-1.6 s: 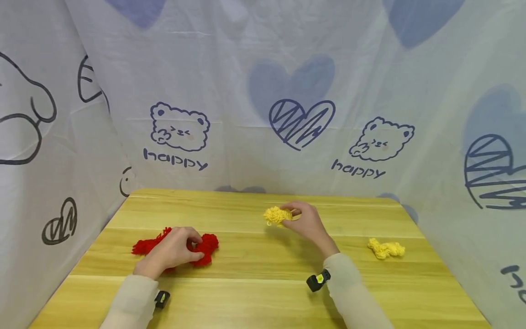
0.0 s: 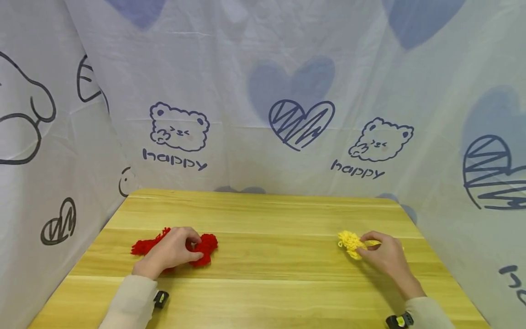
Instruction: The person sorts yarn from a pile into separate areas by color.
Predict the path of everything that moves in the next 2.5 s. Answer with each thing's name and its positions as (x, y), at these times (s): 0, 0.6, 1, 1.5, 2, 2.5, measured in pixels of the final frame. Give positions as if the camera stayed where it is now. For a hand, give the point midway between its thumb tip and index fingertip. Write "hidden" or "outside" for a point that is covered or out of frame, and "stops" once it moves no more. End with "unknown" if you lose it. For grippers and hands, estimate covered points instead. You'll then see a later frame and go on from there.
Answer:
yellow yarn bundle: (351, 244) (356, 248) (358, 248) (360, 249) (363, 250) (364, 251)
right hand: (351, 242) (354, 245) (355, 246) (357, 247) (360, 248) (362, 249)

